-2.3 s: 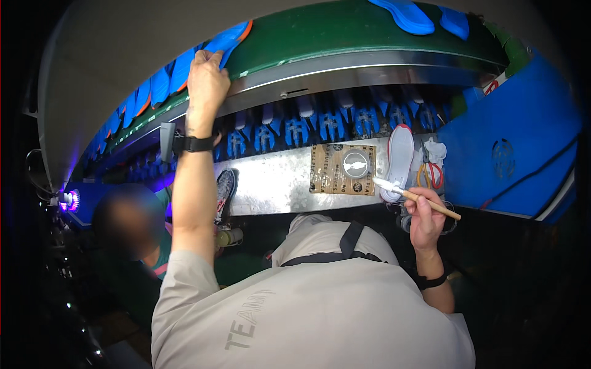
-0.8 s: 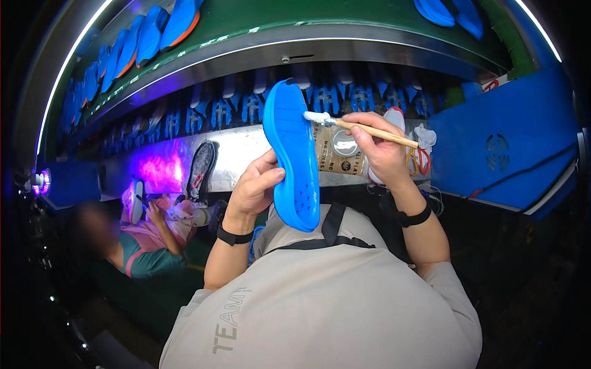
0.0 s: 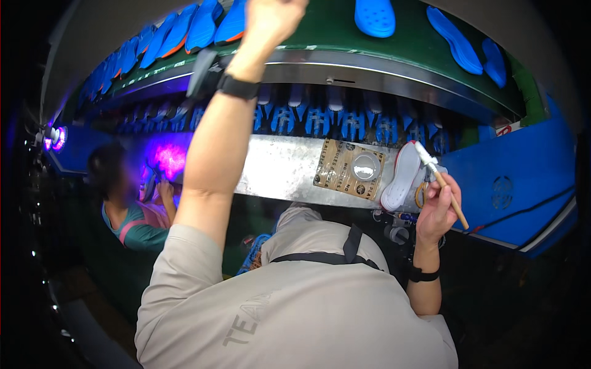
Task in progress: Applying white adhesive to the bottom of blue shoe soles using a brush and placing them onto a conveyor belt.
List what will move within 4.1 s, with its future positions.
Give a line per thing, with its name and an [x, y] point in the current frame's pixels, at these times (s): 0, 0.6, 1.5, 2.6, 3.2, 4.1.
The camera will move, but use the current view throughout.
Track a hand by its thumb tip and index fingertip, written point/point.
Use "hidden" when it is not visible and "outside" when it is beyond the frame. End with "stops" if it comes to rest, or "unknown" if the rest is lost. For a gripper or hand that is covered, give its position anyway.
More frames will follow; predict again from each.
wooden-handled glue brush: [441, 183] [395, 173] [404, 166] [389, 191] [396, 200] [408, 201]
blue shoe sole: [232, 22] [245, 43] [297, 118] [323, 147] [316, 139] [278, 14]
left hand: [296, 15]/outside [229, 56]/[221, 55] [289, 149]/[298, 115] [312, 183]/[320, 143] [309, 188]/[316, 138] [240, 14]/[298, 14]
right hand: [448, 188]/[443, 174] [388, 172]/[387, 169] [396, 163]/[392, 158] [381, 190]/[377, 183] [388, 201]/[382, 192] [414, 202]/[407, 193]

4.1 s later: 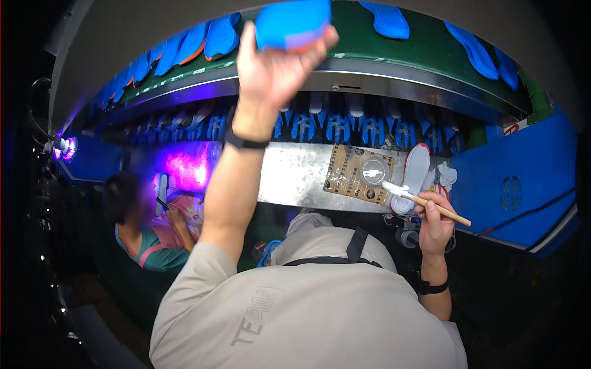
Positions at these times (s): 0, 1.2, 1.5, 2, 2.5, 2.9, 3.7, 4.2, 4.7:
wooden-handled glue brush: [426, 203] [397, 170] [398, 175] [390, 171] [412, 174] [418, 186] [406, 183] [407, 184] [393, 175]
blue shoe sole: [222, 35] [263, 152] [295, 191] [312, 183] [339, 46] [353, 18] stops
blue shoe sole: [191, 43] [191, 43] [191, 43] [191, 43] [191, 43] [197, 39] [198, 68] [198, 86] [276, 139]
left hand: [256, 25]/[312, 23] [202, 124]/[182, 100] [276, 175]/[300, 165] [297, 192]/[314, 175] [304, 34]/[327, 35] [199, 59]/[198, 50] [207, 75]/[202, 75] [193, 105]/[225, 82] [277, 186]/[289, 149]
right hand: [431, 203]/[424, 195] [389, 170]/[388, 169] [391, 173]/[391, 171] [386, 170]/[379, 162] [411, 172]/[407, 165] [417, 185]/[414, 178] [404, 181]/[400, 176] [406, 181]/[402, 177] [391, 172]/[384, 163]

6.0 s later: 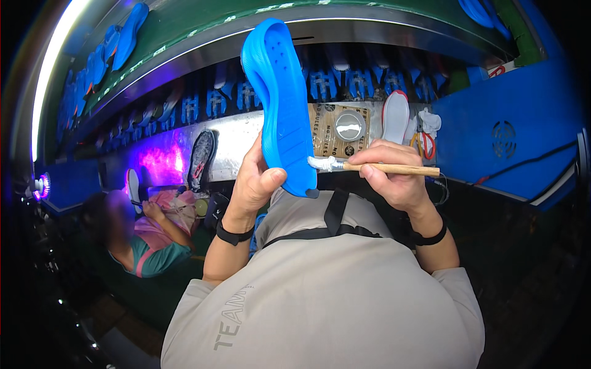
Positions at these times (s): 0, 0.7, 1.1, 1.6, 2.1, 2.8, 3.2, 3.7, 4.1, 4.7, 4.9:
wooden-handled glue brush: [373, 168] [393, 143] [392, 148] [371, 128] [374, 127] [360, 124] [369, 124] [365, 148] [368, 168] [372, 155] [375, 160]
blue shoe sole: [281, 109] outside hidden hidden hidden hidden hidden hidden hidden hidden hidden
blue shoe sole: [130, 35] [130, 35] [130, 42] [133, 75] [257, 167] [289, 156] [291, 161] [280, 150] [277, 142] [287, 142] [279, 132]
left hand: [283, 172]/[288, 123] [142, 9]/outside [119, 66]/[110, 79] [84, 114]/[83, 107] [225, 175]/[248, 142] [272, 184]/[282, 138] [272, 188]/[287, 141] [267, 181]/[275, 128] [265, 176]/[268, 120] [277, 186]/[275, 119] [270, 174]/[271, 112]
right hand: [365, 168]/[356, 163] [399, 143]/[390, 136] [388, 145]/[381, 142] [366, 128]/[366, 127] [367, 127]/[366, 124] [355, 127]/[345, 117] [359, 127]/[351, 119] [356, 150]/[346, 143] [361, 171]/[350, 164] [364, 153]/[354, 143] [367, 165]/[355, 154]

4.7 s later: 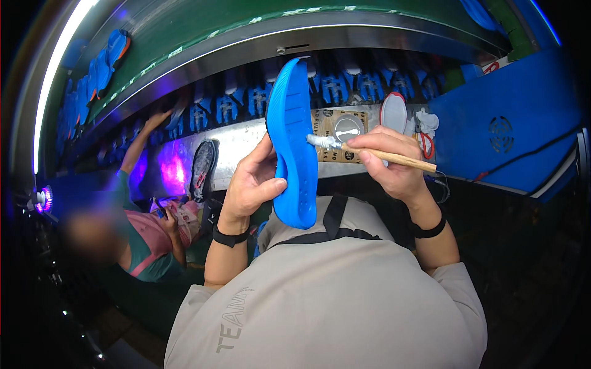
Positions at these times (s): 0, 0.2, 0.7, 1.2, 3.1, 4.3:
wooden-handled glue brush: [371, 153] [374, 158] [399, 150] [383, 134] [341, 141] [356, 164]
blue shoe sole: [293, 144] [285, 134] [217, 4] stops
blue shoe sole: [117, 47] [117, 47] [117, 47] [120, 48] [253, 144] [198, 140]
left hand: [285, 184]/[281, 123] [278, 173]/[277, 117] [176, 12]/[180, 8] [126, 68]/[127, 61] [272, 204]/[270, 134] [203, 186]/[246, 132]
right hand: [363, 152]/[354, 143] [366, 163]/[355, 153] [402, 151]/[390, 141] [372, 134]/[369, 131] [331, 139]/[325, 131] [354, 165]/[342, 159]

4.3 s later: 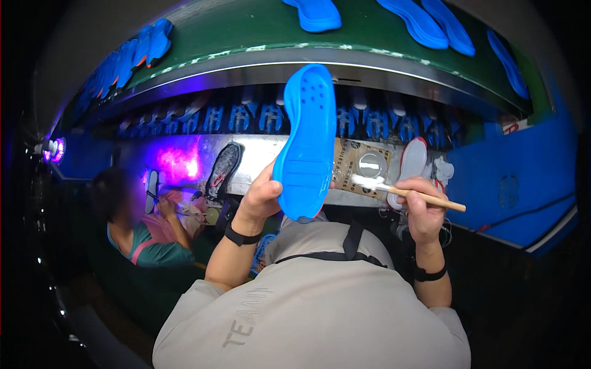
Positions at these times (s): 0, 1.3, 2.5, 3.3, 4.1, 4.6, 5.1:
wooden-handled glue brush: [409, 194] [385, 166] [384, 180] [381, 197] [403, 189] [402, 180] [383, 169]
blue shoe sole: [159, 41] [221, 136] [319, 181] [310, 173] [258, 11] stops
blue shoe sole: [142, 46] [142, 46] [142, 46] [142, 46] [142, 46] [146, 46] [158, 76]
left hand: [281, 185]/[316, 146] [162, 110]/[147, 93] [304, 199]/[316, 165] [294, 193]/[307, 156] [218, 12]/[221, 14] [146, 65]/[148, 59] [150, 100]/[157, 97]
right hand: [408, 195]/[398, 188] [378, 166]/[379, 165] [377, 179]/[373, 172] [373, 195]/[368, 189] [404, 190]/[397, 179] [392, 178]/[390, 174] [378, 169]/[377, 168]

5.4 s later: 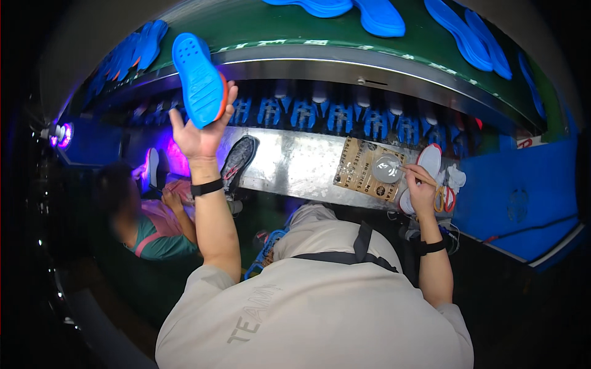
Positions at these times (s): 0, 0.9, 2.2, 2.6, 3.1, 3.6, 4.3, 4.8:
wooden-handled glue brush: [414, 173] [393, 160] [415, 193] [417, 205] [404, 185] [398, 180] [405, 183] [380, 156]
blue shoe sole: [199, 80] [329, 158] [310, 143] [212, 81] hidden hidden hidden hidden
blue shoe sole: hidden hidden hidden hidden hidden hidden [293, 184] [302, 170]
left hand: [172, 105]/[210, 81] [324, 207]/[327, 150] [297, 189]/[311, 143] [179, 88]/[252, 68] [145, 66]/[151, 64] [132, 68]/[127, 78] [271, 165]/[316, 153] [282, 180]/[306, 149]
right hand: [407, 172]/[407, 170] [386, 159]/[382, 149] [414, 191]/[405, 183] [419, 202]/[412, 196] [395, 179]/[391, 176] [387, 177]/[387, 179] [397, 178]/[396, 176] [373, 156]/[369, 146]

